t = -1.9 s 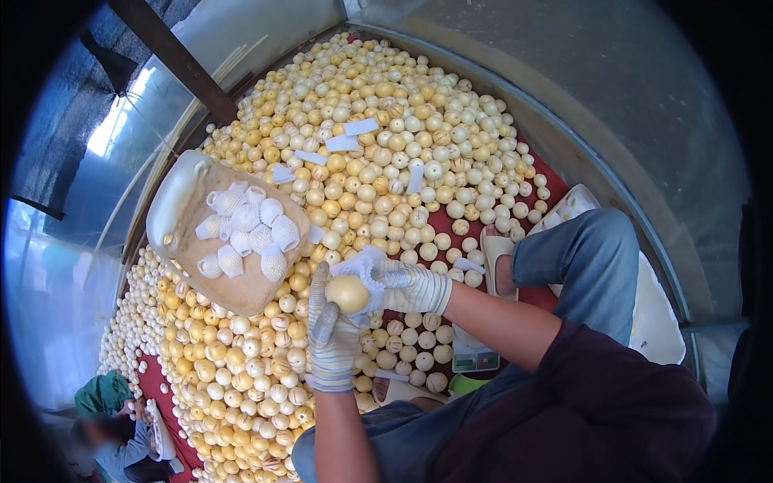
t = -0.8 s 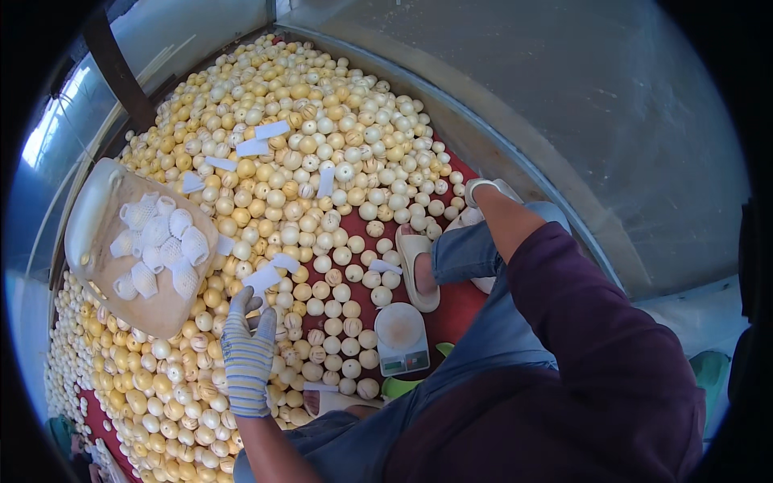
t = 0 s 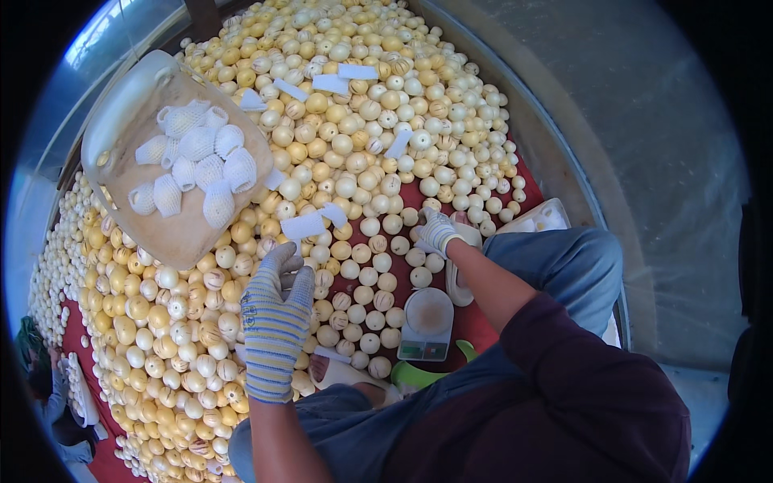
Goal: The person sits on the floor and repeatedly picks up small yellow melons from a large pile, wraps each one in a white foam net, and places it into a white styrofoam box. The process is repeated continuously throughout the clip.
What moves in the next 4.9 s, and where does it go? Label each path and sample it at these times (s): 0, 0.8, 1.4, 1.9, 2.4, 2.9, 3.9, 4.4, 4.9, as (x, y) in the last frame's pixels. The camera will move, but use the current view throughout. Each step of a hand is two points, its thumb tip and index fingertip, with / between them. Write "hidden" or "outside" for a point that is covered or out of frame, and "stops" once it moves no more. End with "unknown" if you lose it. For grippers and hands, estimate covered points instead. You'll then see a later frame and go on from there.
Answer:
white foam net: (410, 248) (344, 243) (322, 249) (369, 278) (363, 272) (328, 247) (352, 265) (395, 290) (571, 222)
striped yellow melon: hidden hidden hidden hidden hidden (360, 218) (341, 291) (392, 292) (577, 224)
left hand: (307, 271)/(292, 246) (326, 263)/(302, 239) (326, 273)/(306, 229) (352, 289)/(349, 268) (344, 287)/(342, 265) (320, 254)/(306, 235) (358, 310)/(306, 241) (335, 311)/(321, 258) (250, 301)/(242, 275)
right hand: (417, 233)/(422, 220) (366, 248)/(356, 227) (339, 251)/(321, 242) (441, 202)/(440, 188) (441, 210)/(445, 198) (369, 239)/(364, 200) (376, 296)/(366, 240) (407, 318)/(392, 235) (574, 233)/(585, 227)

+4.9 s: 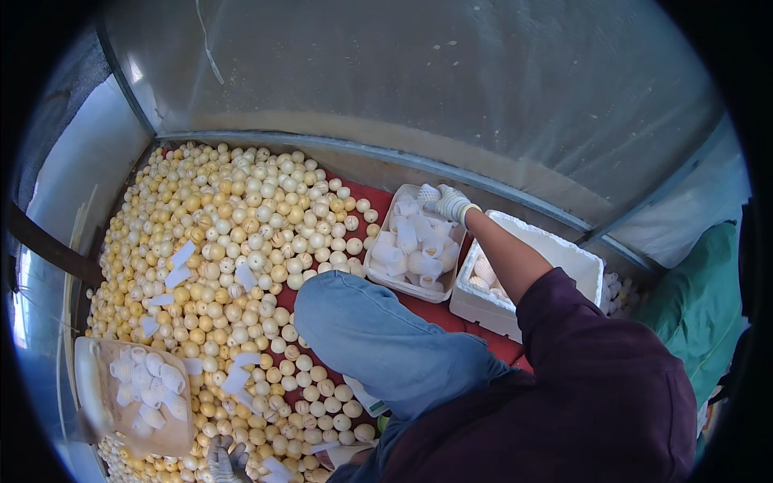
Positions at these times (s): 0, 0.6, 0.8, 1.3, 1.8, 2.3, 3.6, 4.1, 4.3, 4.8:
white foam net: (234, 380) (234, 380) (234, 380) (234, 380) (233, 355) (232, 414) (277, 410) (255, 337) (267, 256) (307, 247)
yellow melon: hidden hidden hidden hidden hidden hidden hidden (299, 188) (270, 213) (296, 255)
left hand: (220, 448)/(214, 436) (219, 437)/(217, 427) (196, 447)/(194, 435) (185, 473)/(182, 463) (197, 438)/(190, 429) (234, 421)/(213, 412) (261, 411)/(262, 405) (242, 342)/(242, 333) (248, 266)/(255, 256) (288, 249)/(279, 243)
right hand: (428, 208)/(440, 187) (435, 275)/(433, 259) (393, 215)/(390, 196) (245, 354)/(227, 336) (239, 344)/(240, 335) (242, 419)/(235, 405) (349, 206)/(347, 194) (309, 194)/(297, 184) (281, 226)/(262, 203) (317, 241)/(293, 249)

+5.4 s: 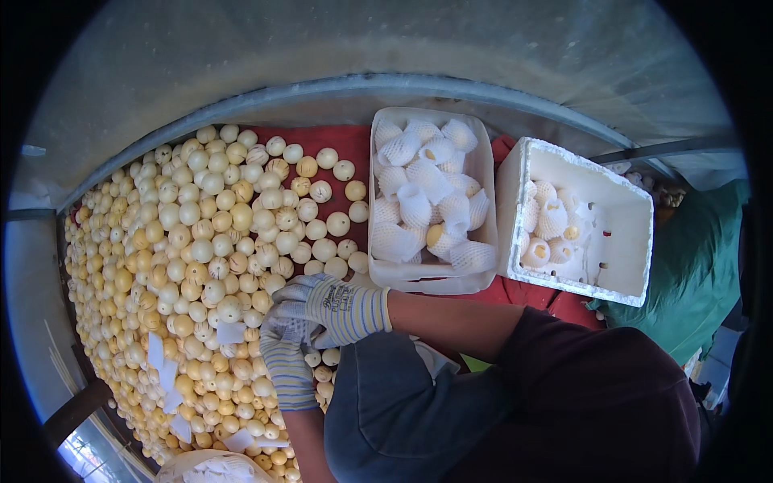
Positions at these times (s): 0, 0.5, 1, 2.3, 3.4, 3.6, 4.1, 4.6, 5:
white foam net: (294, 324) (430, 244) hidden hidden hidden hidden hidden hidden hidden
yellow melon: (371, 290) (430, 244) hidden hidden hidden hidden hidden hidden hidden
white foam net: (231, 332) (231, 332) hidden (263, 339) (273, 331) (276, 324) (282, 306) (287, 315) (488, 151)
yellow melon: (355, 191) (355, 191) (355, 191) (355, 191) (264, 233) (269, 315) (275, 325) (287, 317) hidden
left hand: (298, 320)/(280, 301) (293, 372)/(291, 363) (314, 382)/(309, 372) (263, 361)/(233, 345) (257, 349)/(247, 334) (258, 326)/(247, 304) (274, 338)/(241, 311) (278, 336)/(263, 320) (294, 431)/(289, 430)
right hand: (311, 343)/(277, 315) (433, 244)/(421, 214) (226, 332)/(213, 332) (269, 331)/(262, 321) (262, 236)/(254, 219) (274, 336)/(247, 295) (288, 303)/(270, 284) (303, 328)/(270, 291) (475, 143)/(483, 113)

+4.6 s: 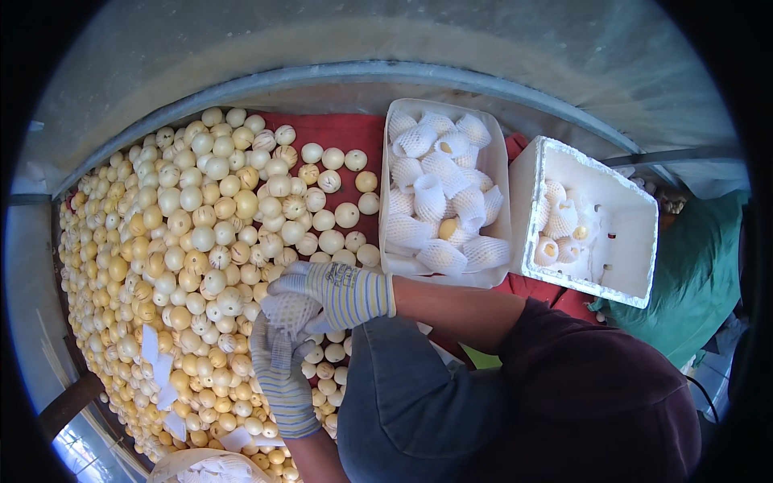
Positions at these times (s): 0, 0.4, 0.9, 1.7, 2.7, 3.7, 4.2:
white foam net: (290, 312) (494, 150) hidden hidden hidden hidden hidden
white foam net: (267, 442) (267, 442) (263, 443) (248, 358) (277, 353) (245, 325) (252, 325)
pale yellow melon: hidden hidden hidden hidden (258, 256) (256, 340) (268, 342)
left hand: (282, 334)/(265, 316) (293, 431)/(287, 430) (280, 439)/(265, 447) (260, 360)/(235, 356) (279, 365)/(252, 347) (250, 354)/(235, 321) (272, 362)/(236, 324)
right hand: (309, 325)/(274, 285) (483, 140)/(491, 111) (417, 140)/(418, 120) (275, 346)/(266, 331) (268, 265)/(261, 245) (269, 316)/(243, 281) (281, 317)/(262, 295)

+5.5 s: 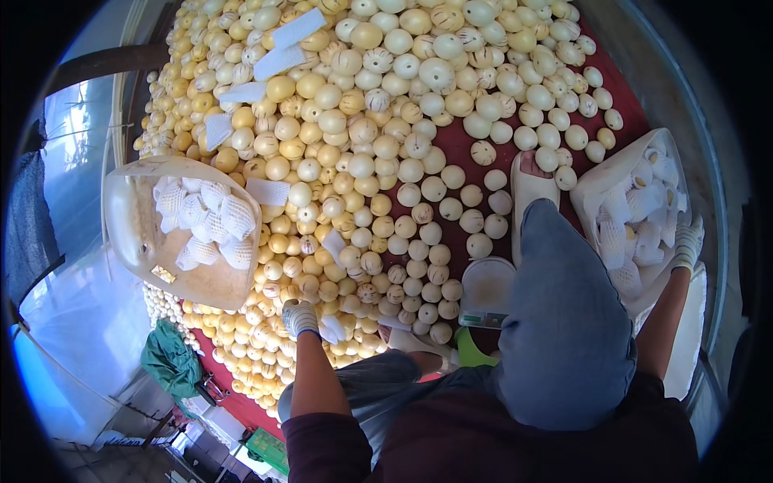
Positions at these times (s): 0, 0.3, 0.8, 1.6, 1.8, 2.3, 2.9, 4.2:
white foam net: (335, 248) (333, 245) (362, 198) (482, 136) (482, 134) (475, 164) (483, 186) (520, 119)
striped yellow melon: (606, 138) (606, 138) (606, 138) (606, 138) (606, 138) (606, 138) hidden (486, 150)
left hand: (306, 296)/(298, 296) (333, 256)/(315, 245) (338, 212)/(330, 207) (454, 152)/(446, 144) (460, 155)/(439, 112) (446, 169)/(441, 146) (457, 180)/(455, 168) (508, 171)/(462, 93)
right hand: (679, 210)/(695, 210) (651, 172)/(659, 160) (562, 155)/(555, 136) (497, 146)/(488, 124) (499, 147)/(487, 128) (545, 67)/(547, 53) (613, 73)/(622, 74) (561, 107)/(504, 85)

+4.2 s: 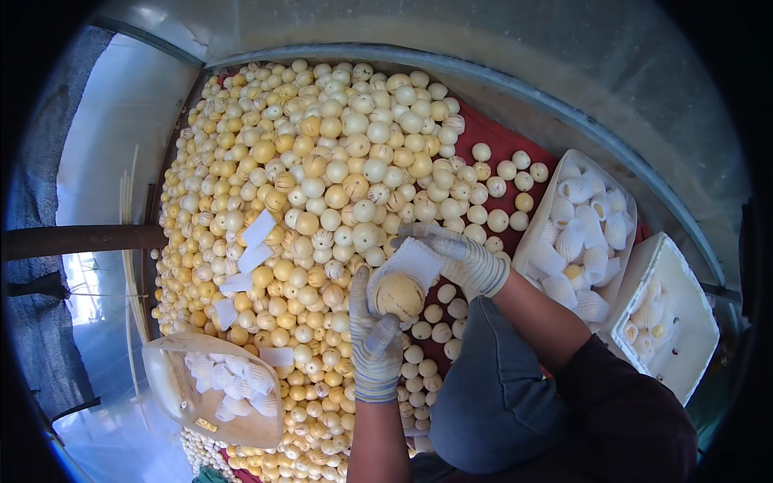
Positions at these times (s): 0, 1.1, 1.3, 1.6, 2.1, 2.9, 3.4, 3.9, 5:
white foam net: (411, 266) (394, 342) (358, 364) (270, 407) (270, 407) hidden hidden hidden hidden
striped yellow melon: (400, 296) (395, 341) (358, 365) (270, 407) (270, 407) hidden hidden hidden hidden
white foam net: hidden (339, 457) (339, 457) (339, 457) (367, 452) (404, 308) (414, 299) (418, 316) (421, 269)
striped pale melon: hidden hidden hidden hidden hidden hidden hidden (424, 239) (405, 281)
left hand: (394, 320)/(365, 269) (380, 348)/(387, 320) (331, 382)/(343, 358) (271, 433)/(277, 425) (367, 455)/(363, 464) (384, 331)/(379, 321) (382, 325)/(371, 301) (388, 335)/(386, 318) (401, 290)/(396, 262)
right hand: (430, 244)/(395, 242) (407, 346)/(385, 329) (407, 324)/(387, 310) (416, 296)/(399, 282) (415, 291)/(402, 279) (402, 311)/(397, 295) (401, 306)/(401, 290) (434, 258)/(434, 241) (413, 296)/(396, 257)

